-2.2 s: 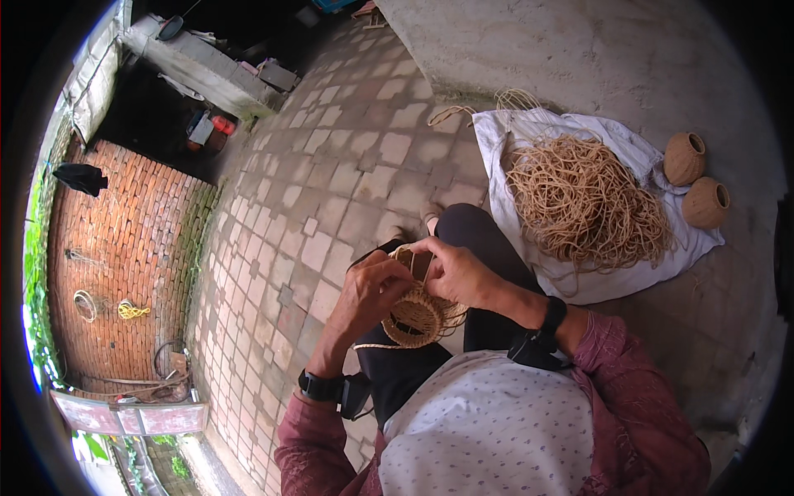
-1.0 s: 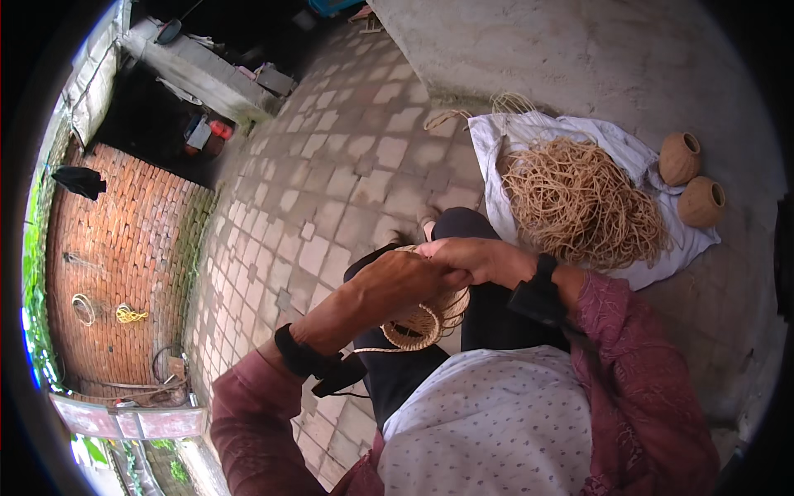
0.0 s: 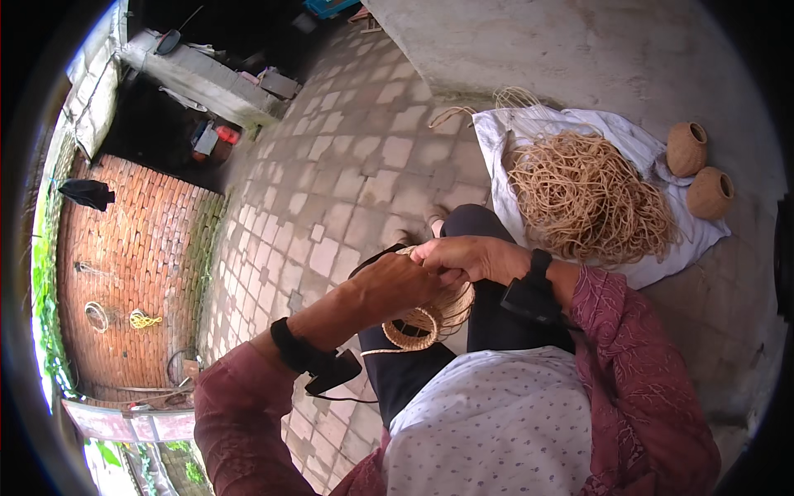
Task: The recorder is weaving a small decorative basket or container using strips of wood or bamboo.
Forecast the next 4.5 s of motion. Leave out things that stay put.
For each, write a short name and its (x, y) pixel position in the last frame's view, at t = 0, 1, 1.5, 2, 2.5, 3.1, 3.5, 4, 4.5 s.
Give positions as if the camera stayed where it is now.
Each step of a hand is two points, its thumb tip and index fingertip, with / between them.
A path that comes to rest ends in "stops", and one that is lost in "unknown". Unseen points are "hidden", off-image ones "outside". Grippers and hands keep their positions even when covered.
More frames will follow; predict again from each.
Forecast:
tan twisted weaving cord: (380, 351) (380, 354) (337, 320) (340, 320) (337, 322) (335, 324) stops
left hand: (417, 290)/(423, 282) (401, 286)/(406, 281) (409, 314)/(395, 300) (402, 311)/(393, 302) (405, 311)/(397, 302) stops
right hand: (419, 272)/(409, 275) (417, 293)/(420, 279) (429, 286)/(435, 282) (444, 294)/(443, 292) (442, 304)/(445, 296) (436, 293)/(439, 290) (437, 292)/(440, 277) (436, 298)/(431, 297) (436, 297)/(433, 292)

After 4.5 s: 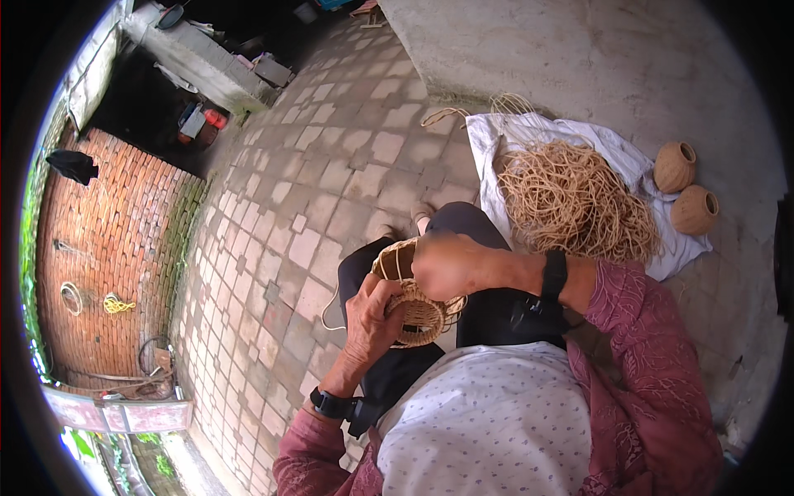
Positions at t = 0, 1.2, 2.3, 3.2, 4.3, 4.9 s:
tan twisted weaving cord: (323, 316) (325, 318) (331, 316) (364, 349) (384, 344) (382, 345)
left hand: (403, 305)/(398, 292) (401, 303)/(405, 287) (409, 303)/(424, 287) (368, 292)/(369, 285) (377, 314)/(379, 308) (385, 305)/(378, 300)
right hand: (432, 290)/(428, 284) (426, 282)/(423, 261) (429, 287)/(419, 264) (435, 285)/(423, 259) (436, 274)/(428, 276) (445, 291)/(444, 283)

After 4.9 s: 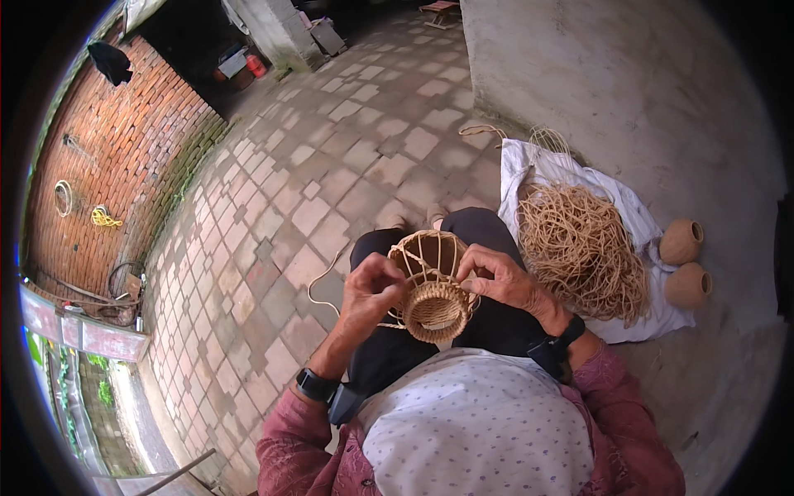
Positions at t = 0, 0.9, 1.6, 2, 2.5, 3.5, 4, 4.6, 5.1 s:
tan twisted weaving cord: (390, 325) (388, 323) (386, 317) (383, 318) (322, 311) (304, 290) (305, 289) (418, 262) (418, 261)
left hand: (404, 287)/(399, 279) (399, 282)/(397, 280) (395, 280)/(390, 279) (387, 287)/(385, 290) (400, 304)/(401, 297) (420, 279)/(427, 263) (405, 279)/(409, 263) (409, 279)/(406, 274) (404, 288)/(401, 281)
right hand: (464, 288)/(464, 281) (463, 289)/(467, 282) (468, 287)/(473, 283) (457, 278)/(468, 280) (430, 255)/(443, 254) (446, 250)/(456, 261) (445, 251)/(454, 261) (447, 258)/(460, 265) (442, 272)/(462, 271)

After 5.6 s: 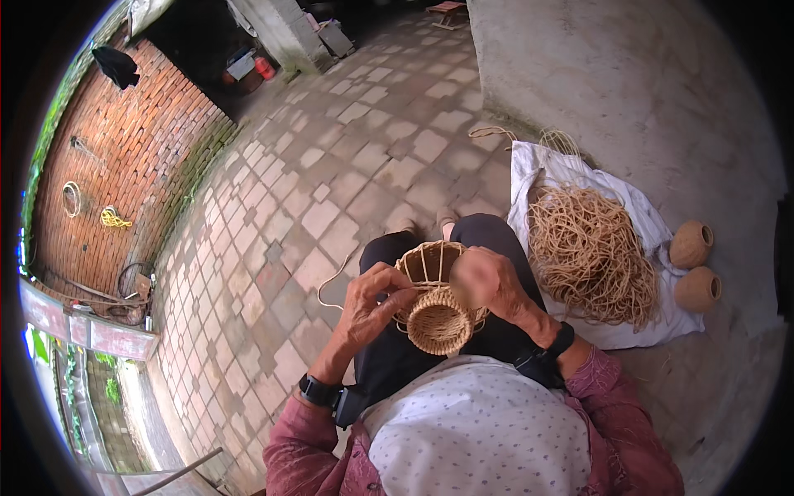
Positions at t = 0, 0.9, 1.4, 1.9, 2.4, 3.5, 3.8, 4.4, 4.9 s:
tan twisted weaving cord: (422, 286) (427, 282) (409, 299) (385, 303) (333, 307) (378, 315) (337, 288) (378, 259) (367, 315)
left hand: (412, 298)/(410, 291) (414, 288)/(413, 285) (395, 307)/(392, 307) (371, 309)/(369, 304) (435, 261)/(420, 258) (440, 247)/(447, 230) (444, 251)/(446, 235) (369, 271)/(374, 255) (389, 220)/(393, 219)
right hand: (457, 267)/(467, 272) (486, 273)/(495, 292) (484, 274)/(490, 293) (485, 276)/(489, 294) (456, 290)/(471, 293) (455, 286)/(466, 287) (456, 282)/(463, 286) (469, 276)/(477, 283) (427, 317)/(428, 280)

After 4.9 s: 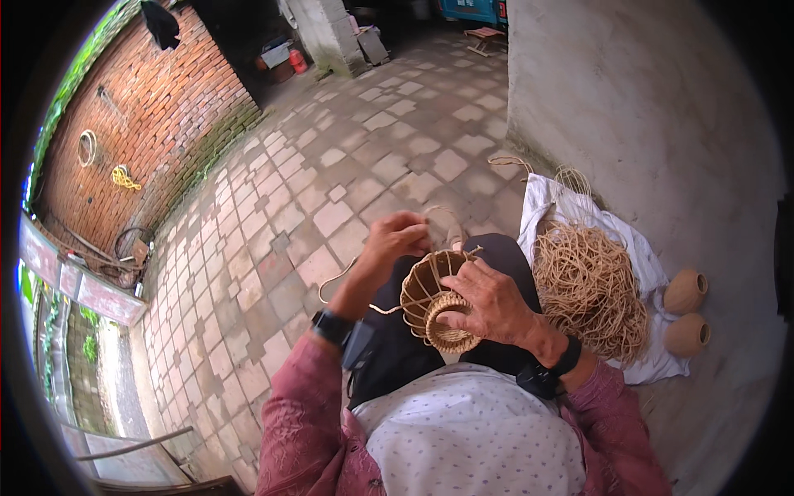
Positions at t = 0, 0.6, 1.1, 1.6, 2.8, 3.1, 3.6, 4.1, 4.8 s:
partly woven small basket: (442, 301) (451, 302) (453, 286) (449, 300) stops
tan twisted weaving cord: (382, 310) (364, 300) (353, 281) (397, 291) (390, 254) (386, 280) (389, 261) (399, 252) (402, 244)
left hand: (419, 224)/(422, 224) (460, 264)/(459, 257) (278, 258)/(281, 247) (372, 292)/(378, 286) (440, 275)/(448, 278) (418, 291)/(422, 301) (448, 276)/(440, 275) (429, 280)/(429, 266) (407, 270)/(410, 275)
right hand: (444, 318)/(449, 284) (455, 316)/(464, 301) (483, 290)/(479, 292) (480, 299)/(475, 303) (480, 309)/(476, 309) (484, 308)/(478, 309) (485, 315)/(480, 316) (486, 315)/(482, 315) (469, 255)/(466, 256)

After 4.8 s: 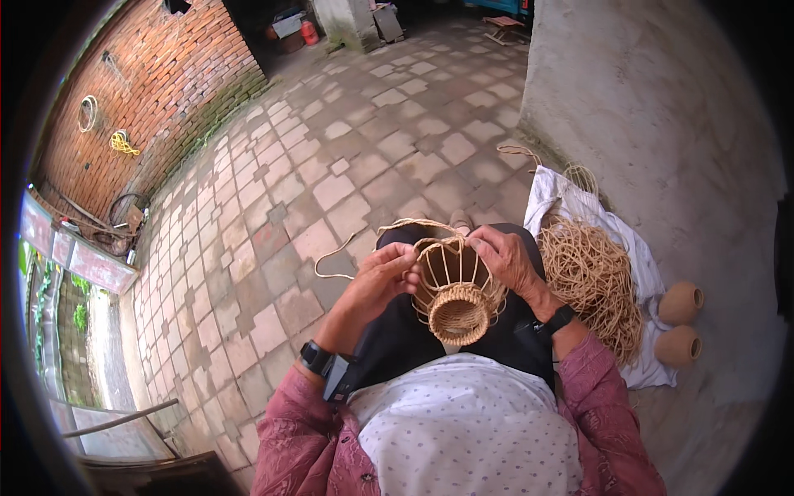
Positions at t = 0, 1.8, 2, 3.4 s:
tan twisted weaving cord: (407, 224) (418, 266) (387, 272) (374, 256)
left hand: (411, 253)/(414, 258) (408, 272)/(404, 252) (372, 280)/(367, 262) (318, 271)/(313, 272)
right hand: (475, 241)/(472, 242) (493, 244)/(491, 251) (494, 245)/(492, 252) (502, 248)/(499, 252)

